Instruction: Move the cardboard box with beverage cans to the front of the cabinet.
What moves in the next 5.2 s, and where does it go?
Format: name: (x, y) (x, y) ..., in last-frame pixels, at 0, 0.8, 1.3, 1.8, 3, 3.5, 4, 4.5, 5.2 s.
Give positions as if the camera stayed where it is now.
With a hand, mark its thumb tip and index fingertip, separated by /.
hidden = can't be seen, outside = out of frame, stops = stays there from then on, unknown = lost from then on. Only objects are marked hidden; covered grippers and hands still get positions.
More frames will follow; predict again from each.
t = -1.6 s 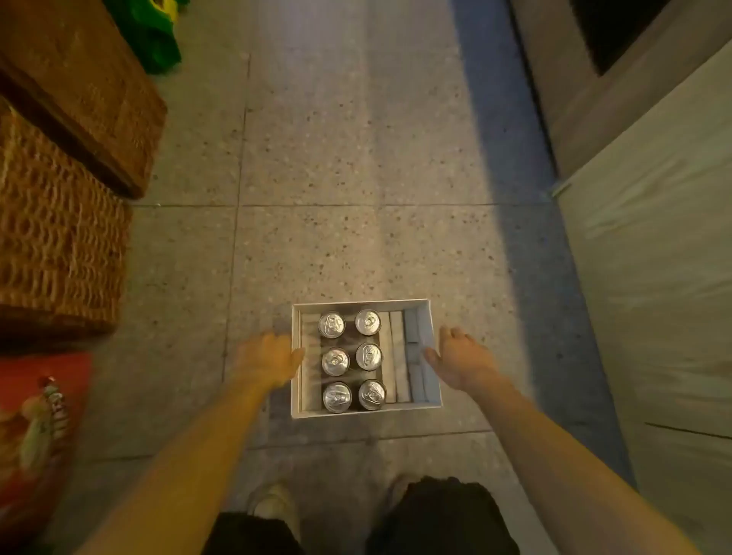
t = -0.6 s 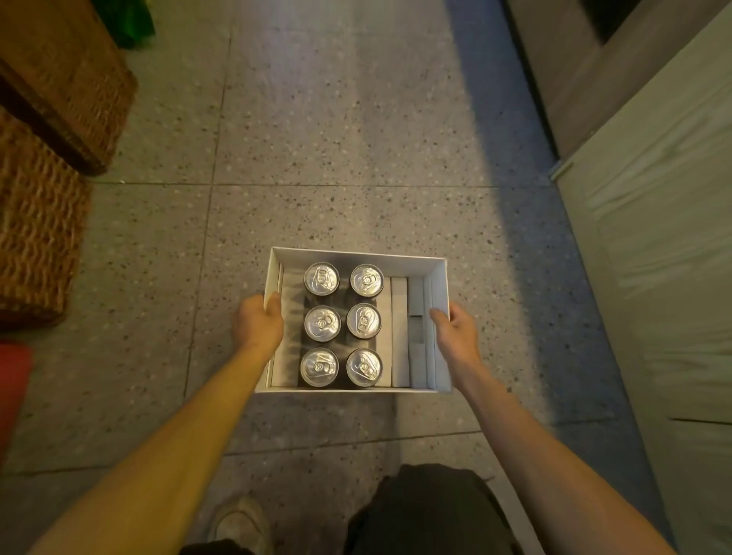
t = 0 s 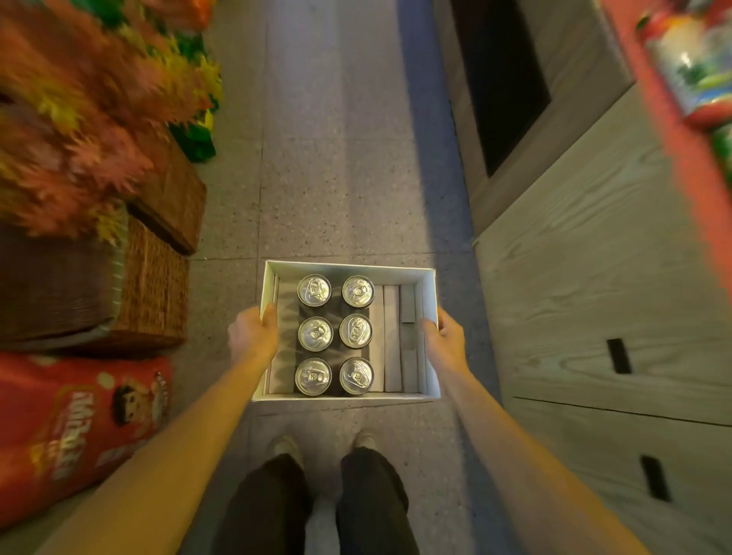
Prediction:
white cardboard box: (349, 332) (355, 189) outside outside outside outside outside outside outside
black Pepsi can: (317, 333) (319, 179) outside outside outside outside outside outside outside
black Pepsi can: (355, 331) (365, 187) outside outside outside outside outside outside outside
black Pepsi can: (315, 293) (316, 135) outside outside outside outside outside outside outside
black Pepsi can: (357, 294) (368, 141) outside outside outside outside outside outside outside
black Pepsi can: (313, 375) (315, 230) (277, 3) outside outside outside outside outside outside
black Pepsi can: (356, 374) (368, 232) (322, 12) outside outside outside outside outside outside
left hand: (269, 304)/(271, 330) (258, 150)/(264, 181) outside outside outside outside outside outside outside
right hand: (426, 325)/(418, 326) (451, 181)/(439, 187) outside outside outside outside outside outside outside

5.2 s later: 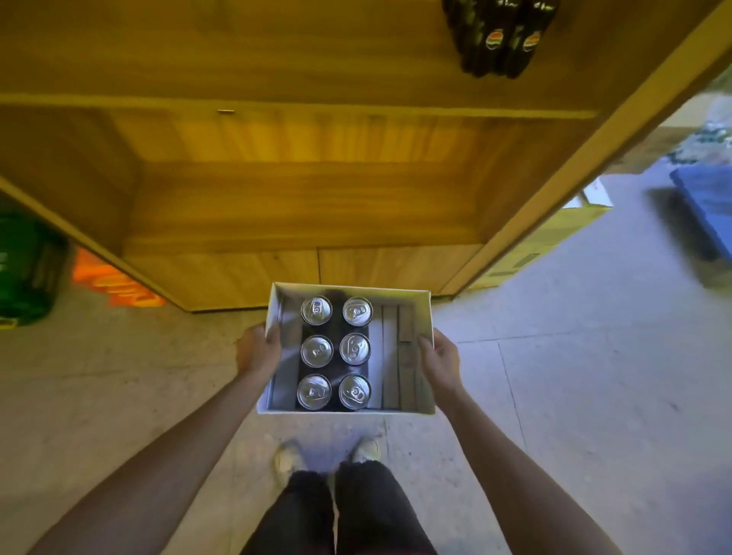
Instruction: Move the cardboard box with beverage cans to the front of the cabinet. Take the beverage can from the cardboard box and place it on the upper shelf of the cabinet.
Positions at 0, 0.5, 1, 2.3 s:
white cardboard box: (348, 349) (311, 349) (310, 354) (312, 348)
black Pepsi can: (318, 351) (291, 353) (297, 359) (299, 349)
black Pepsi can: (355, 349) (315, 348) (313, 354) (313, 345)
black Pepsi can: (317, 314) (287, 329) (294, 342) (297, 336)
black Pepsi can: (357, 314) (314, 325) (312, 339) (312, 332)
black Pepsi can: (315, 391) (292, 379) (298, 376) (300, 363)
black Pepsi can: (355, 391) (318, 374) (315, 373) (315, 360)
left hand: (276, 318)/(272, 342) (261, 338)/(260, 353) (276, 349)/(276, 354) (304, 348)/(297, 337)
right hand: (420, 339)/(411, 344) (359, 336)/(353, 338) (343, 344)/(340, 344) (318, 343)/(324, 330)

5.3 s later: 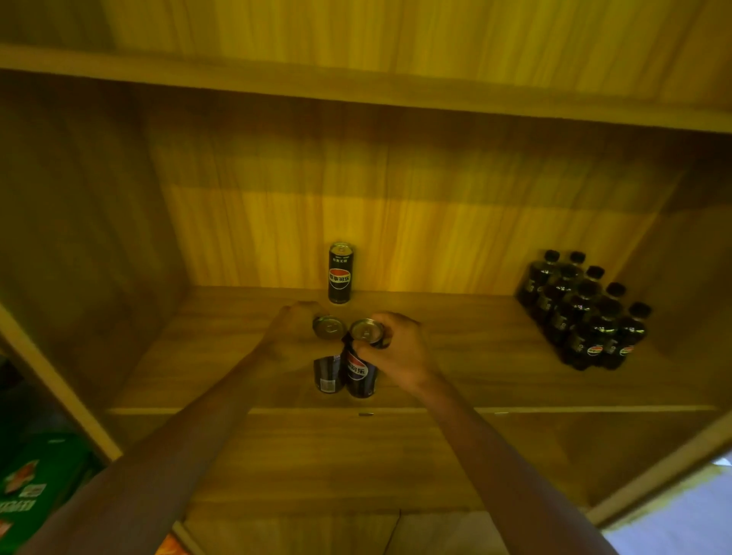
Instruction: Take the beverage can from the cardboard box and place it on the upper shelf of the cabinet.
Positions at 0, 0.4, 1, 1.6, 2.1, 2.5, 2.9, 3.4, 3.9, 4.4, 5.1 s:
black Pepsi can: hidden (326, 353) (331, 336) (338, 292) (337, 289) (338, 289) (338, 288) stops
black Pepsi can: (364, 358) (361, 357) (363, 339) (363, 285) (367, 277) (367, 276) stops
right hand: (350, 345)/(360, 328) (351, 347)/(364, 321) (350, 344)/(364, 320) (353, 281)/(365, 268) (356, 274)/(368, 259) (356, 273)/(367, 258) (365, 272)/(373, 258) (381, 333)/(385, 303) (394, 441)/(401, 395) outside/(395, 528) outside

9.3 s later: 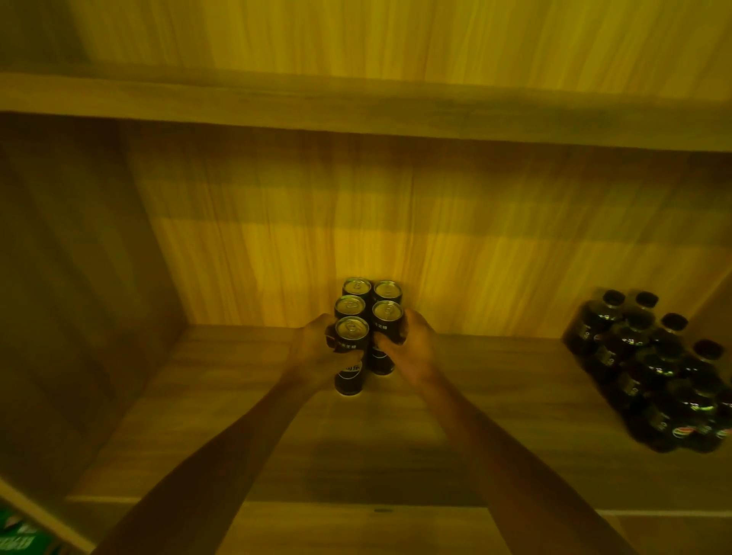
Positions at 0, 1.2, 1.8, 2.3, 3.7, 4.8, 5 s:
black Pepsi can: (351, 356) (351, 340) stops
black Pepsi can: (384, 338) (383, 322) stops
left hand: (361, 355)/(348, 326) (363, 406)/(342, 361) outside/(386, 522) outside outside outside outside
right hand: (370, 334)/(386, 313) (395, 381)/(408, 342) outside/(452, 503) outside outside outside outside

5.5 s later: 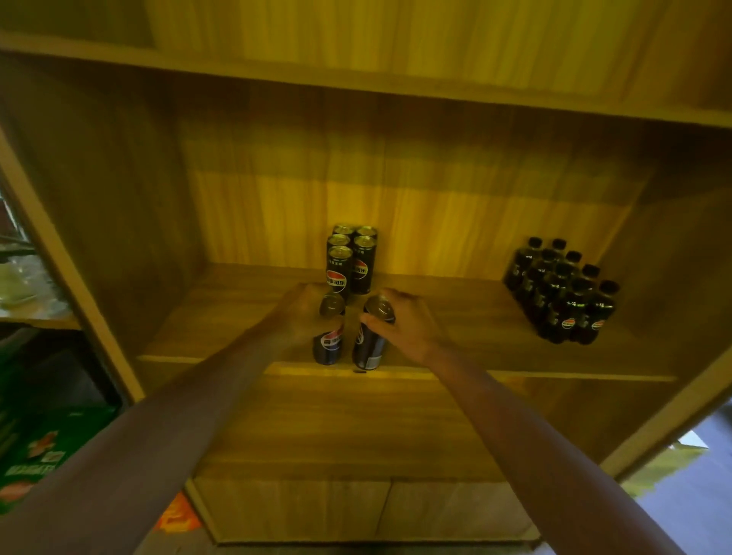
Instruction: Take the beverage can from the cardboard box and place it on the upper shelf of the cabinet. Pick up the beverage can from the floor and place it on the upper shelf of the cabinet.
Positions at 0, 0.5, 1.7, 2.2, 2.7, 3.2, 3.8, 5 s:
black Pepsi can: (329, 330) (331, 320) (337, 288) (337, 290) (337, 289) (337, 289) (337, 289) hidden
black Pepsi can: (373, 333) (371, 321) (365, 276) (364, 278) (363, 278) (363, 278) (363, 278) hidden
left hand: (344, 322)/(343, 309) (345, 315)/(343, 296) (348, 286)/(336, 266) (348, 286)/(335, 267) (334, 310)/(321, 281) (354, 405)/(345, 364) outside/(584, 538) outside
right hand: (361, 315)/(374, 300) (358, 306)/(370, 297) (358, 273)/(371, 264) (359, 273)/(370, 263) (365, 300)/(377, 279) (375, 397)/(388, 361) outside/(653, 542) outside

